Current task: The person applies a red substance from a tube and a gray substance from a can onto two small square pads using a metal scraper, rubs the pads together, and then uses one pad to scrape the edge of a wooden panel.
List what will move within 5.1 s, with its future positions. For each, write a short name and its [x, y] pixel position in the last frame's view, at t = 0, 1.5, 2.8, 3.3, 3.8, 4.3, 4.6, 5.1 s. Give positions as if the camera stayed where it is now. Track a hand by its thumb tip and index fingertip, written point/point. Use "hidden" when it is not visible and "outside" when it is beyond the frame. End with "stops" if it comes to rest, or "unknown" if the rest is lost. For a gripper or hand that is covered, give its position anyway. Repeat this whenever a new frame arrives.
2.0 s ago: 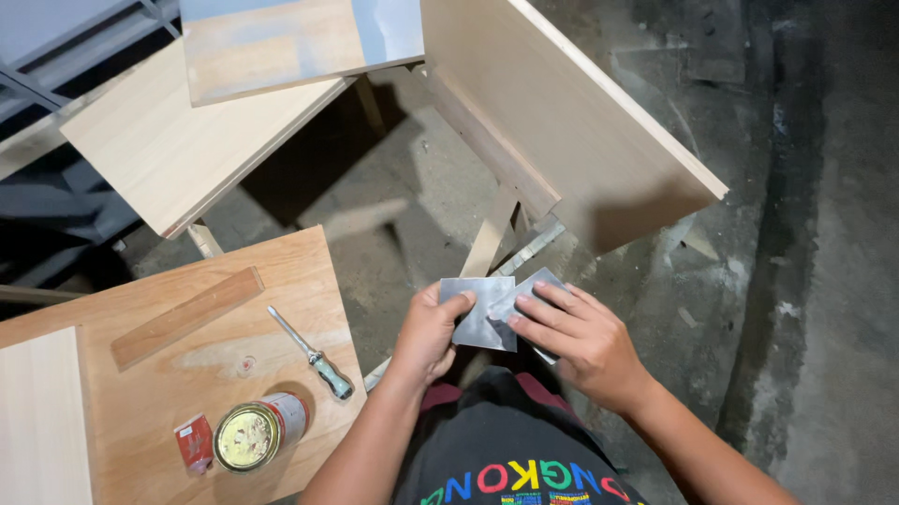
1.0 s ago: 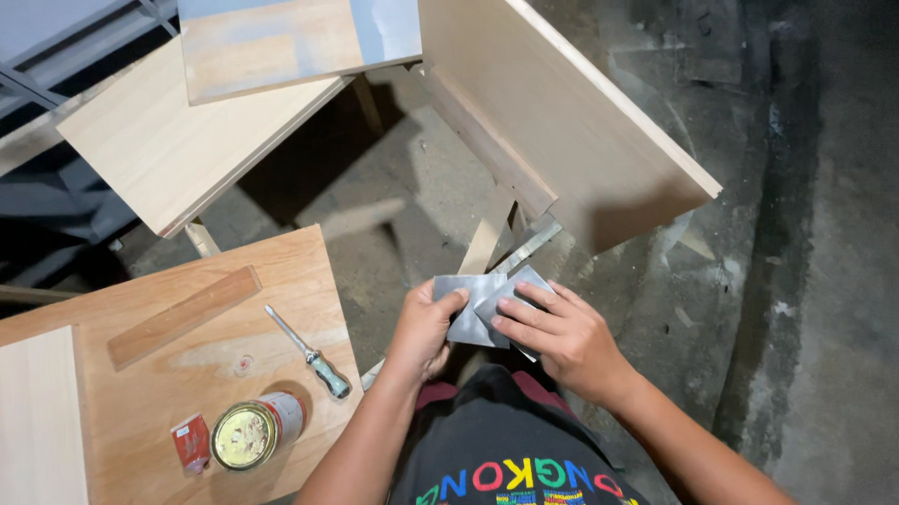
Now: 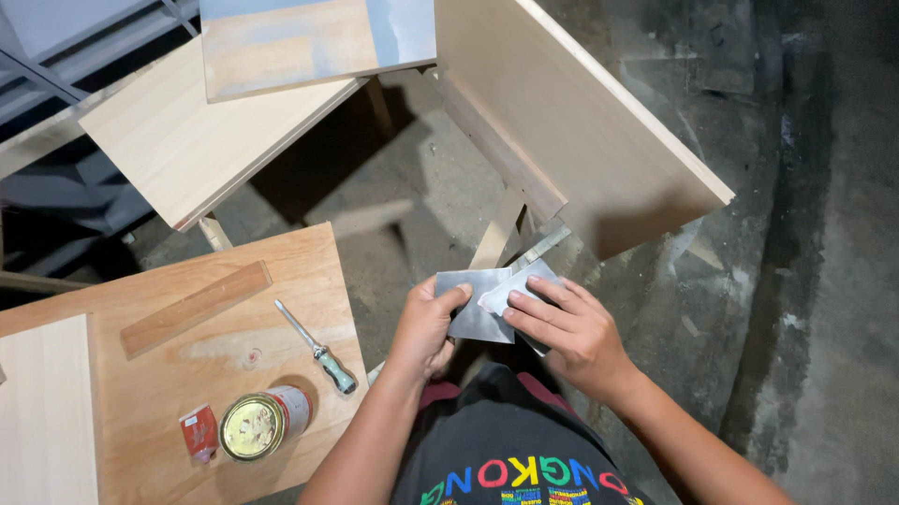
square metal scraper: [473, 304] [470, 304] [465, 298] [472, 292] [476, 301] [465, 302] [442, 277] [468, 286]
square metal scraper: [527, 302] [526, 308] [521, 294] [547, 300] [524, 284] [501, 302] [523, 288] [514, 287]
left hand: [471, 288]/[469, 281] [467, 288]/[466, 282] [463, 280]/[463, 275] [465, 281]/[468, 262] [459, 272]/[477, 274] [445, 268]/[461, 282] [426, 258]/[431, 262] [456, 268]/[462, 259]
right hand: [550, 320]/[505, 315] [554, 327]/[501, 326] [536, 316]/[497, 312] [554, 297]/[551, 283] [526, 279]/[523, 273] [507, 304]/[492, 294] [528, 297]/[508, 283] [547, 316]/[504, 298]

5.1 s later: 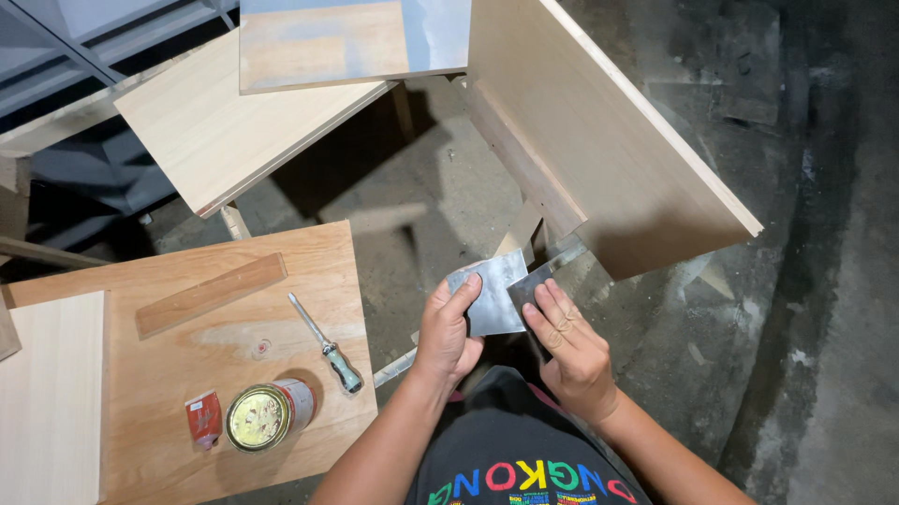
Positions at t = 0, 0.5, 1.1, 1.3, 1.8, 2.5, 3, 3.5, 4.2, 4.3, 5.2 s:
square metal scraper: [489, 295] [488, 303] [492, 311] [480, 304] [483, 309] [481, 320] [476, 316] [472, 297] [469, 314] stops
square metal scraper: [537, 300] [535, 290] [553, 291] [577, 279] [566, 274] [552, 291] [540, 314] [517, 302] [540, 313] [544, 301] [546, 283]
left hand: [478, 276]/[485, 267] [471, 281]/[475, 276] [484, 282]/[489, 275] [464, 279]/[468, 274] [473, 281]/[479, 275] [475, 291]/[480, 289] [468, 286]/[475, 288] [459, 279]/[461, 275] [460, 291]/[463, 280] [456, 289]/[459, 277] [467, 285]/[466, 291]
right hand: [567, 331]/[526, 310] [540, 313]/[525, 296] [551, 286]/[549, 265] [585, 275]/[585, 253] [580, 271]/[575, 259] [563, 288]/[567, 279] [534, 305]/[530, 289] [546, 335]/[510, 313] [540, 302]/[528, 279] [552, 288]/[547, 262] [559, 275]/[555, 264]

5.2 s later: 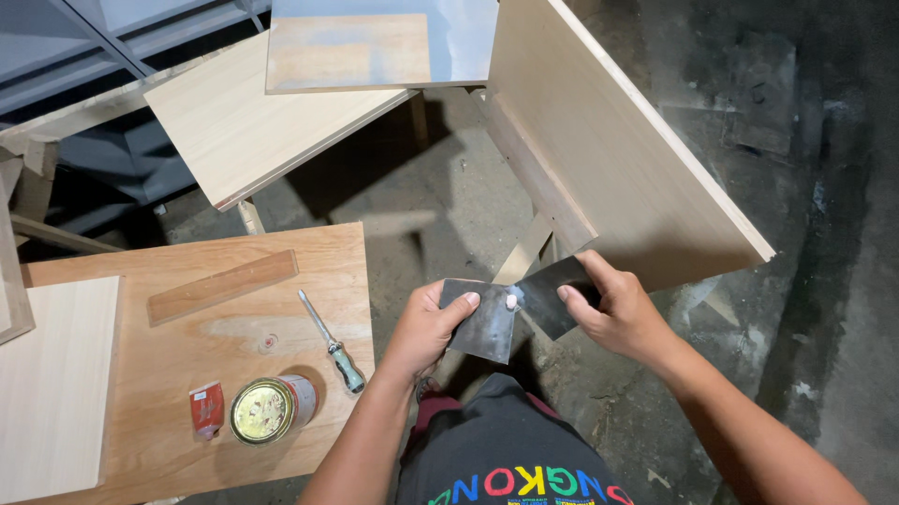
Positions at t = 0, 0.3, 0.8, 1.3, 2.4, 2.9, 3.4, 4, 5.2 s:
square metal scraper: [479, 318] [477, 321] [483, 286] [505, 299] [499, 318] [487, 316] [497, 326] [597, 325] [604, 170]
square metal scraper: [555, 295] [550, 306] [564, 277] [560, 295] [577, 303] [542, 316] [566, 324] [711, 329] [694, 137]
left hand: [477, 292]/[476, 298] [475, 293]/[474, 297] [467, 268]/[467, 271] [493, 274]/[491, 278] [493, 292]/[498, 290] [481, 293]/[483, 293] [492, 303]/[493, 301] [593, 302]/[593, 297] [592, 148]/[593, 150]
right hand: [568, 288]/[565, 277] [562, 302]/[560, 290] [584, 313]/[571, 277] [568, 316]/[552, 293] [598, 294]/[598, 300] [574, 331]/[539, 316] [606, 346]/[547, 331] [749, 359]/[690, 344] [749, 148]/[676, 155]

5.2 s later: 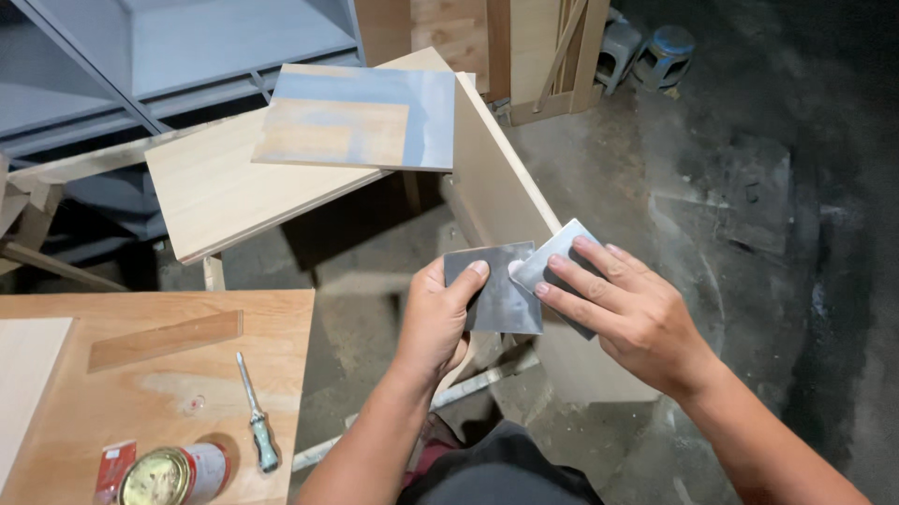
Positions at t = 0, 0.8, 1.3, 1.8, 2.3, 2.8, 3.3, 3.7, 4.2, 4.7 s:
square metal scraper: [494, 288] [484, 209] [464, 218] [445, 192] [437, 186] [438, 192] [422, 190] [428, 204] [426, 211] [436, 212]
square metal scraper: [565, 272] [534, 186] [516, 196] [517, 174] [510, 156] [502, 160] [529, 155] [521, 96] [471, 89] [477, 87]
left hand: [483, 265]/[485, 268] [474, 190]/[480, 190] [454, 199]/[456, 201] [439, 167]/[438, 168] [428, 165]/[440, 158] [435, 170]/[443, 176] [409, 171]/[412, 169] [417, 184]/[417, 183] [414, 194]/[416, 193] [424, 193]/[426, 193]
right hand: [618, 289]/[544, 288] [562, 195]/[518, 206] [540, 207]/[498, 210] [541, 190]/[501, 188] [546, 165]/[498, 168] [520, 181]/[487, 181] [540, 161]/[520, 142] [543, 127]/[526, 84] [509, 117]/[469, 93] [518, 113]/[473, 89]

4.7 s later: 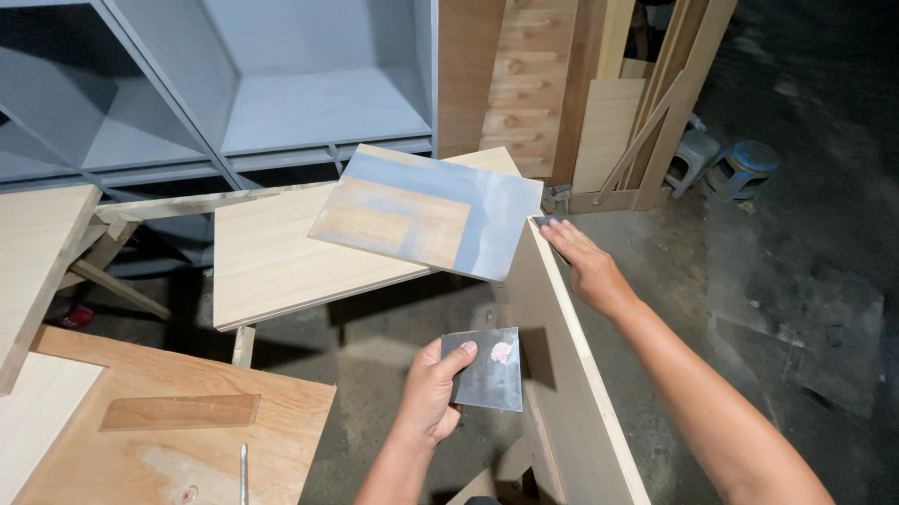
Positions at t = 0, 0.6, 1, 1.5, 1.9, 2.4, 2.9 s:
square metal scraper: [549, 227] [570, 220] [555, 217] [543, 221] [541, 229] [547, 236] [552, 244]
right hand: [589, 260]/[545, 231] [586, 224]/[586, 231] [585, 226]/[554, 213] [577, 242]/[540, 213] [578, 250]/[540, 220] [592, 259]/[543, 230] [595, 263]/[546, 239]

